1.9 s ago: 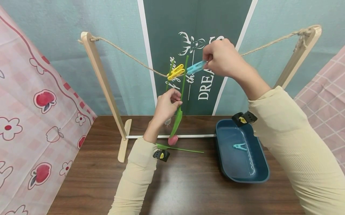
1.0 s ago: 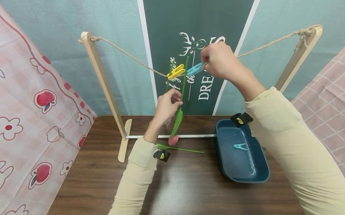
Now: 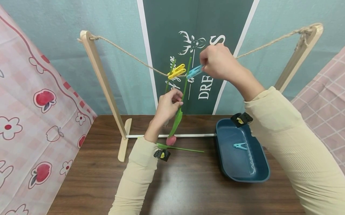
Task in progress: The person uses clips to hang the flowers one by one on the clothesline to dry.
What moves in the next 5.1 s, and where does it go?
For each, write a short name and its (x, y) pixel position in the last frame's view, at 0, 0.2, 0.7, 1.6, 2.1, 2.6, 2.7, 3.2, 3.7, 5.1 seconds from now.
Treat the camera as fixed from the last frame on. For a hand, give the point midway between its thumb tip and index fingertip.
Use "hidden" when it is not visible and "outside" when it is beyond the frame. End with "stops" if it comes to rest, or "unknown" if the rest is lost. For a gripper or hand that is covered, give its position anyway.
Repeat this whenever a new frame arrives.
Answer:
left hand: (186, 99) (186, 99) (186, 99) (185, 99) (185, 100) (185, 100) (185, 100) (185, 100) (184, 100) (181, 110)
right hand: (210, 67) (209, 67) (207, 67) (209, 66) (211, 68) (211, 69) (210, 69) (211, 71) (214, 75) (229, 106)

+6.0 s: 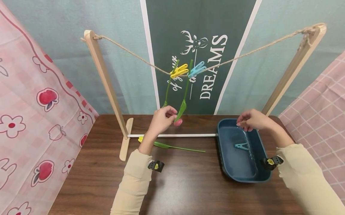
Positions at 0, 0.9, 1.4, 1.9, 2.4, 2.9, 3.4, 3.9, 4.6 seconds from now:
left hand: (179, 116) (178, 120) (177, 123) (176, 128) (174, 133) (173, 135) stops
right hand: (243, 125) (249, 135) (251, 141) (251, 146) stops

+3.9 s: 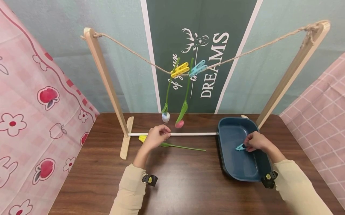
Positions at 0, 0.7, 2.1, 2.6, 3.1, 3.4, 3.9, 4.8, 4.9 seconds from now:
light blue clothespin: (241, 147) (241, 145) (217, 135) (206, 136) (198, 138) (196, 138) (194, 137) stops
left hand: (173, 135) (174, 136) (182, 138) (188, 139) (193, 142) (195, 144) (193, 142) stops
right hand: (252, 147) (252, 146) (228, 134) (216, 134) (208, 135) (206, 136) (204, 138) stops

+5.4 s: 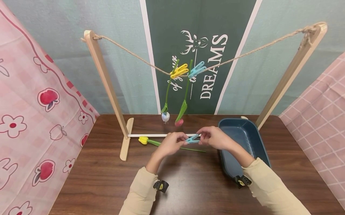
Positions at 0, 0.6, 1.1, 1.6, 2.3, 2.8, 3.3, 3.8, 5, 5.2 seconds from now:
light blue clothespin: (192, 140) (194, 139) (195, 138) (197, 136) (201, 137) (202, 138) (203, 139) (203, 139) (206, 137) (207, 136)
left hand: (192, 143) (192, 142) (192, 141) (186, 140) (184, 147) (182, 150) (179, 154) (178, 155) (176, 152) (175, 149)
right hand: (202, 140) (204, 140) (206, 138) (209, 136) (212, 137) (214, 139) (214, 140) (215, 139) (218, 137) (219, 137)

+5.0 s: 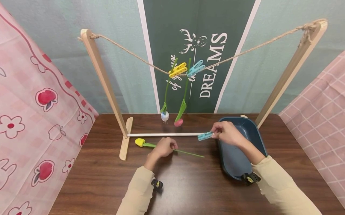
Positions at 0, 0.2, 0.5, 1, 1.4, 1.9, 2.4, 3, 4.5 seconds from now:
yellow tulip with green stem: (169, 149) (169, 147) (170, 143) (171, 138) (172, 136) (172, 133) (173, 131) (175, 128) (187, 113)
left hand: (175, 151) (175, 149) (174, 144) (175, 139) (176, 137) (176, 134) (177, 131) (179, 129) (192, 111)

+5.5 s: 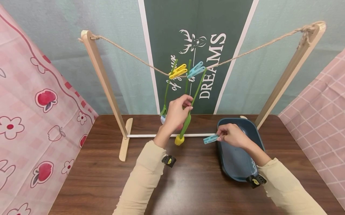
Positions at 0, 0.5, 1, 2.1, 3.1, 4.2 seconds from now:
light blue clothespin: (211, 139) (212, 139) (212, 140) (214, 133) (218, 113) (218, 102)
yellow tulip with green stem: (191, 108) (193, 105) (194, 103) (197, 99) stops
left hand: (197, 104) (198, 101) (200, 98) (202, 95) stops
right hand: (223, 139) (224, 139) (224, 139) (226, 133) (231, 112) (231, 100)

